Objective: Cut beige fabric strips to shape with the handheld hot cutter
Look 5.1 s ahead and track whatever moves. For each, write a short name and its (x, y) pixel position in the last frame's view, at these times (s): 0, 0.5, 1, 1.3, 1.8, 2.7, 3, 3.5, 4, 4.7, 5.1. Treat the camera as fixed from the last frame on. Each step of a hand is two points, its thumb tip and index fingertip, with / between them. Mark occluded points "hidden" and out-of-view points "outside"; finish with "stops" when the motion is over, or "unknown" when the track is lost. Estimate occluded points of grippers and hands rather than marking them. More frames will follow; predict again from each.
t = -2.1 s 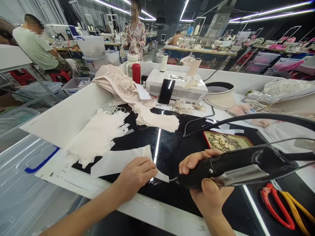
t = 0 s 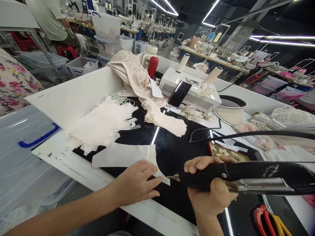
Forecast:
black handheld hot cutter: (244, 178) (243, 180) (250, 188) (250, 184) (249, 168) (219, 148) (205, 139) (200, 137) (202, 140) (201, 142) (204, 143)
curved beige fabric piece: (128, 156) (127, 156) (127, 156) (127, 155) (136, 156) (135, 173) (132, 173) (132, 173) (132, 174) stops
left hand: (159, 194)/(162, 179) (160, 192)/(159, 176) (160, 193)/(159, 176) (160, 193)/(159, 177) (132, 162)/(147, 164) (149, 169)/(155, 158) (145, 167)/(148, 157) stops
right hand: (214, 174)/(220, 159) (213, 182)/(217, 162) (222, 185)/(225, 166) (217, 182)/(222, 165) (220, 166)/(227, 153) (195, 148)/(202, 141) (183, 139)/(191, 134) (179, 137)/(187, 131) (179, 140)/(186, 135) (179, 143)/(184, 137) (183, 144)/(186, 139)

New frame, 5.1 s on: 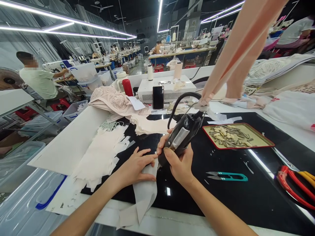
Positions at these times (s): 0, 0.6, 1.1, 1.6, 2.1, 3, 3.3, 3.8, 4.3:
black handheld hot cutter: (180, 137) (180, 140) (181, 142) (194, 141) (202, 147) (207, 155) (203, 151) (173, 130) (173, 132)
curved beige fabric piece: (145, 195) (145, 196) (145, 195) (144, 189) (144, 187) (144, 189) stops
left hand: (154, 181)/(152, 171) (155, 186)/(155, 169) (152, 181)/(153, 165) (141, 183)/(153, 181) (146, 168)/(155, 168) (149, 168)/(154, 168) (149, 169)/(155, 167) stops
right hand: (162, 146)/(167, 139) (162, 150)/(166, 139) (162, 153)/(168, 141) (175, 153)/(178, 137) (181, 157)/(183, 141) (187, 167)/(188, 147) (185, 164)/(185, 145) (159, 136)/(166, 126) (157, 137)/(164, 128)

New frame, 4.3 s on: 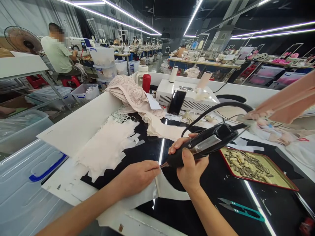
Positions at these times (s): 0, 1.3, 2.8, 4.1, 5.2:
black handheld hot cutter: (202, 146) (212, 156) (235, 169) (222, 169) (218, 164)
curved beige fabric piece: (144, 195) (150, 190) (147, 184) (134, 188) (134, 185)
left hand: (155, 174)/(162, 172) (159, 182)/(161, 182) (161, 184)/(166, 184) (160, 191)/(171, 193) (161, 185)/(167, 186)
right hand: (181, 146)/(189, 138) (197, 160)/(204, 148) (220, 174)/(227, 160) (207, 176)/(213, 161) (199, 168)/(209, 154)

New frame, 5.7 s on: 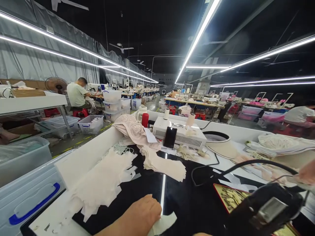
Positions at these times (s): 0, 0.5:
black handheld hot cutter: (245, 212) (301, 225)
curved beige fabric piece: (160, 224) (147, 197)
left hand: (155, 210)/(157, 218) (154, 173)/(156, 168)

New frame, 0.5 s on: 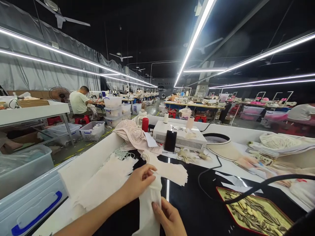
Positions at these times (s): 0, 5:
right hand: (155, 198)/(150, 203) (148, 204)/(145, 203)

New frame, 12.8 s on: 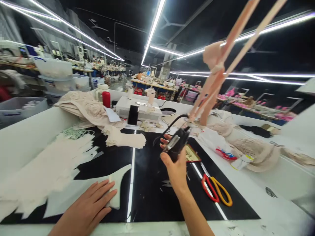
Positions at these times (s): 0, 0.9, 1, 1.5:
curved beige fabric piece: (86, 190) (100, 185) stops
left hand: (108, 209)/(119, 192) (124, 199)/(121, 204) stops

